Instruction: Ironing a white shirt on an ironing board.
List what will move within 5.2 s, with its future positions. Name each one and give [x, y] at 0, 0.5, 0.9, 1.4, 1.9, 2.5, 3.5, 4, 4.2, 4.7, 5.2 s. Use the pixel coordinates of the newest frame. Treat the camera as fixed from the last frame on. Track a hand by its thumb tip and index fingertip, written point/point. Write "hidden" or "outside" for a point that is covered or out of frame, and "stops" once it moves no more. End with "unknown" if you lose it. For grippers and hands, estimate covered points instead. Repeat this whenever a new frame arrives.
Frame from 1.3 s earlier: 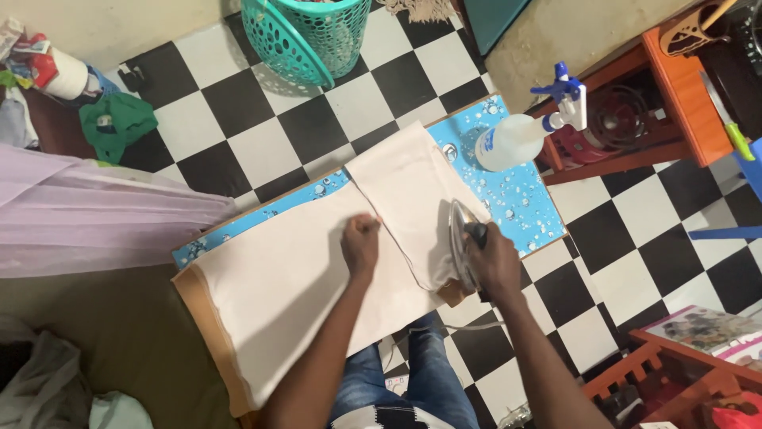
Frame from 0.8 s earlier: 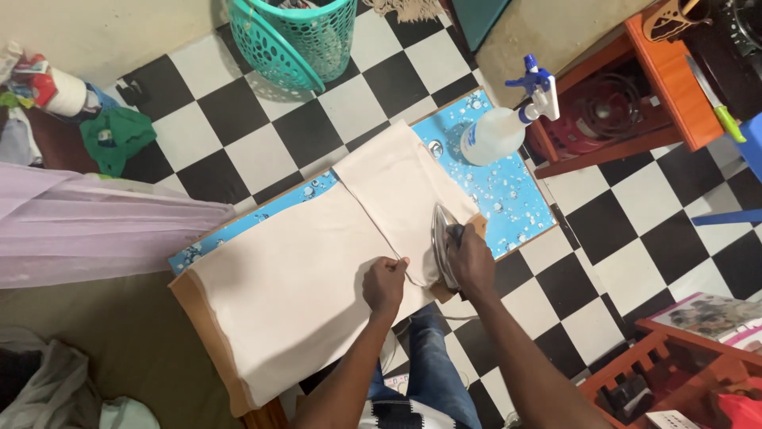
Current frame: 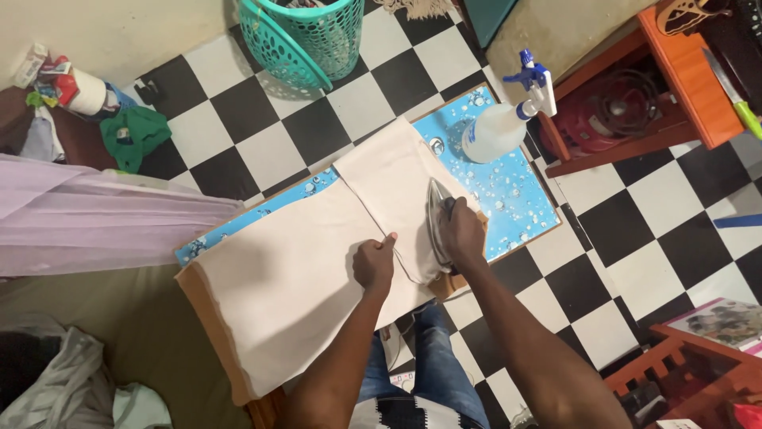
silver clothes iron with black handle: [442, 223] [433, 206] [433, 201] [431, 201] [429, 198] [412, 201] [386, 209] [414, 197] [397, 202] [424, 200] [422, 193]
left hand: [395, 236]/[384, 260] [395, 208]/[387, 217] [388, 199]/[391, 201] [390, 202]/[392, 202] [390, 202]/[391, 202] [360, 188]/[363, 194] [348, 178]/[343, 186] stops
right hand: [441, 209]/[454, 212] [432, 194]/[445, 197] [429, 190]/[443, 192] [427, 187]/[441, 189] [422, 186]/[435, 189] [404, 197]/[412, 197] [385, 206]/[397, 202] [409, 180]/[423, 186] [398, 191]/[407, 190] [422, 185]/[436, 192] [418, 180]/[435, 182]

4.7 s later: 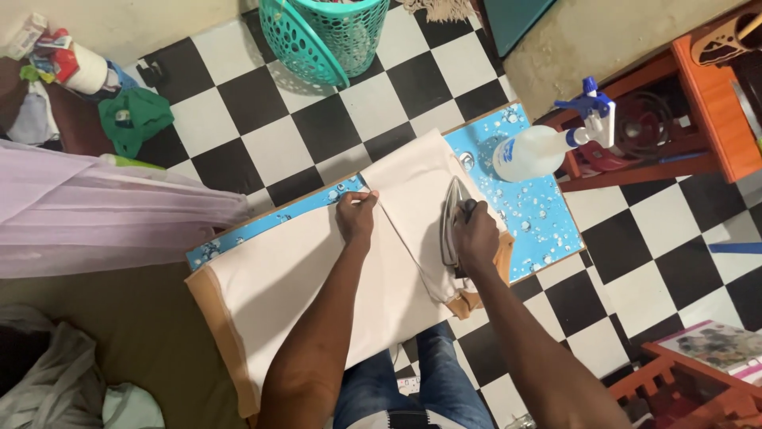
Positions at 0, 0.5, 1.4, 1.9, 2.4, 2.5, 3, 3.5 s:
silver clothes iron with black handle: [457, 223] [456, 216] [455, 226] [447, 225] [434, 221] [438, 218] [413, 228] [411, 231]
right hand: [457, 207]/[470, 215] [454, 202]/[470, 204] [455, 214]/[469, 218] [442, 216]/[456, 213] [428, 219]/[439, 214] [431, 209]/[447, 209] [412, 221]/[422, 219] [410, 230]/[420, 224]

